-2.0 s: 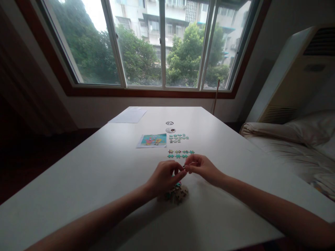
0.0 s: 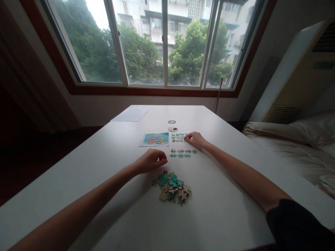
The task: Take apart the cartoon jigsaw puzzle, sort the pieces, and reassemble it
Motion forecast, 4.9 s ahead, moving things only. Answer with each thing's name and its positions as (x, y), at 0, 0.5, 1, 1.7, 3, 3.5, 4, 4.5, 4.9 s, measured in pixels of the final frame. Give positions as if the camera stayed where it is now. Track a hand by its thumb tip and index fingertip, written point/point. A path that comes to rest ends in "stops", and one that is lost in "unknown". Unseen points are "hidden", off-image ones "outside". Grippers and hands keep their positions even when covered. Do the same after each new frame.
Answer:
pink and teal puzzle piece: (165, 172) (165, 172) (166, 174) (179, 163) (173, 163) stops
yellow-green puzzle piece: hidden hidden hidden hidden hidden (183, 174) (183, 170) (182, 167) (198, 151)
left hand: (166, 161)/(166, 163) (163, 173)/(170, 173) (165, 175)/(170, 176) (177, 164)/(176, 164) (165, 166)/(172, 165) (169, 168)/(174, 168) (181, 170)/(180, 173) (181, 166)/(179, 170) (168, 171)/(170, 172)
right hand: (187, 140)/(185, 139) (188, 144)/(184, 144) (191, 160)/(186, 161) (183, 165)/(183, 166) (177, 168)/(171, 168) (185, 176)/(184, 173) (185, 171)/(186, 171) (186, 166)/(186, 169) (200, 150)/(202, 154)

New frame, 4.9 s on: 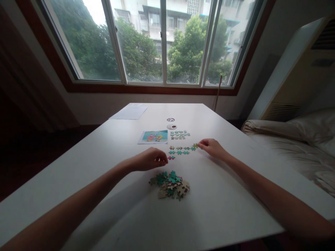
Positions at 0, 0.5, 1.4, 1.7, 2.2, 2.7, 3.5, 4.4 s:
green patterned puzzle piece: (153, 181) (154, 183) (172, 157) (178, 165) (181, 154) (189, 140) (189, 138) (186, 137)
left hand: (165, 165)/(167, 166) (151, 185)/(151, 179) (172, 161)/(170, 160) (176, 169)/(174, 170) (173, 162)/(172, 161) (166, 162)/(166, 163) (166, 163)/(165, 165) (170, 172)/(172, 172)
right hand: (198, 145)/(199, 148) (202, 147)/(202, 147) (190, 153)/(189, 154) (179, 165)/(180, 166) (186, 155)/(186, 158) (192, 140)/(193, 144) (191, 138)/(194, 140) (186, 162)/(186, 164)

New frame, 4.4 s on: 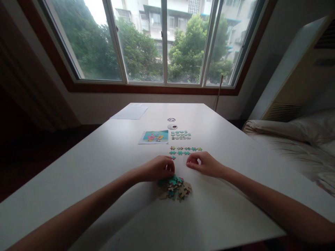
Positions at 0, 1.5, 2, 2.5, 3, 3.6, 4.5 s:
teal edge puzzle piece: hidden (188, 151) (192, 128) (190, 131) stops
teal knobbed puzzle piece: hidden hidden hidden (158, 173) (157, 170) (176, 161) (194, 154)
left hand: (172, 174)/(174, 175) (170, 166)/(172, 165) (156, 176)/(160, 174) (155, 176)/(156, 173) (156, 171)/(156, 168) (175, 162)/(174, 159) (163, 179)/(166, 175)
right hand: (188, 165)/(188, 167) (192, 151)/(193, 153) (195, 128)/(195, 131) (191, 131)/(192, 131) (189, 136)/(188, 137) (179, 160)/(180, 162) (197, 153)/(200, 157)

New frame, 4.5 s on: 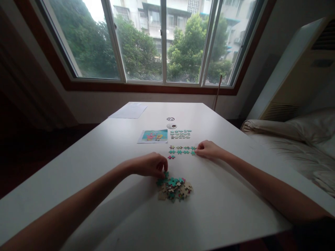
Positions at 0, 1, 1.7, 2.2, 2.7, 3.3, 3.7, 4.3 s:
teal green puzzle piece: (166, 175) (169, 161) (170, 158) (178, 168) (194, 133) (194, 130) (194, 130) hidden
pale green puzzle piece: hidden (165, 174) (165, 174) (165, 174) (165, 174) hidden hidden (165, 167)
left hand: (163, 177)/(166, 174) (170, 162)/(167, 162) (169, 158)/(169, 157) (179, 165)/(176, 161) (166, 172)/(167, 171) (164, 173)/(166, 170) (164, 172)/(167, 168) (166, 168)/(166, 166)
right hand: (196, 152)/(200, 155) (196, 153)/(194, 153) (193, 153)/(191, 151) (181, 167)/(182, 168) (196, 134)/(197, 136) (195, 130)/(196, 130) (196, 130)/(195, 130) (193, 135)/(192, 134)

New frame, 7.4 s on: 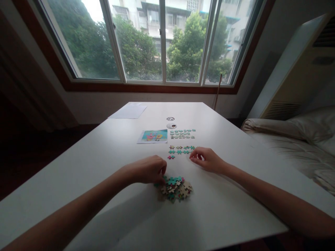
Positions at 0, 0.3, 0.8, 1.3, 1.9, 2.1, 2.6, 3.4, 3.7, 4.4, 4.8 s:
green edge puzzle piece: (163, 181) (165, 179) (181, 160) (184, 158) (194, 133) stops
dark teal puzzle piece: hidden (157, 184) (157, 184) (157, 184) (157, 182) (157, 181) (157, 180) (178, 153) (178, 156) (194, 136) (195, 131)
left hand: (162, 182)/(162, 178) (165, 182)/(164, 179) (179, 160)/(175, 162) (170, 166)/(167, 167) (155, 185)/(159, 181) (154, 182)/(158, 180) (152, 184)/(155, 180) (178, 156)/(177, 152) (179, 155)/(175, 156) (175, 165)/(174, 164) (174, 168)/(174, 167)
right hand: (193, 159)/(192, 160) (192, 160)/(191, 161) (186, 163)/(186, 164) (188, 157)/(188, 159) (195, 132)/(195, 133) (195, 132)/(195, 132) (194, 132)/(194, 132) (181, 162)/(181, 162) (181, 159)/(181, 160) (196, 140)/(196, 141) (198, 133)/(199, 134)

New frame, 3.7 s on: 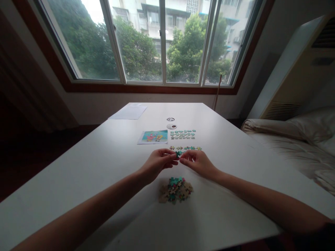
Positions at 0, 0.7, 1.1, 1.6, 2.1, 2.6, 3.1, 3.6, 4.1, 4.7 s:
dark teal puzzle piece: (178, 156) (193, 137) (195, 132) stops
bright teal puzzle piece: hidden hidden hidden (173, 180) (173, 180) (175, 183) (179, 157) (181, 155) (194, 137) (202, 131)
left hand: (179, 156)/(175, 156) (175, 166)/(174, 164) (174, 169)/(174, 168) (172, 167)/(172, 167) (173, 174)/(175, 174) (175, 186)/(176, 183) (178, 157)/(176, 159) (180, 159)/(177, 161) (173, 169)/(172, 167) (171, 169)/(170, 169)
right hand: (181, 160)/(181, 161) (195, 140)/(195, 142) (198, 134)/(198, 135) (200, 132)/(200, 131) (197, 130)/(196, 129) (190, 154)/(188, 154) (185, 163)/(184, 163) (187, 156)/(187, 159) (198, 137)/(198, 138) (205, 132)/(204, 132)

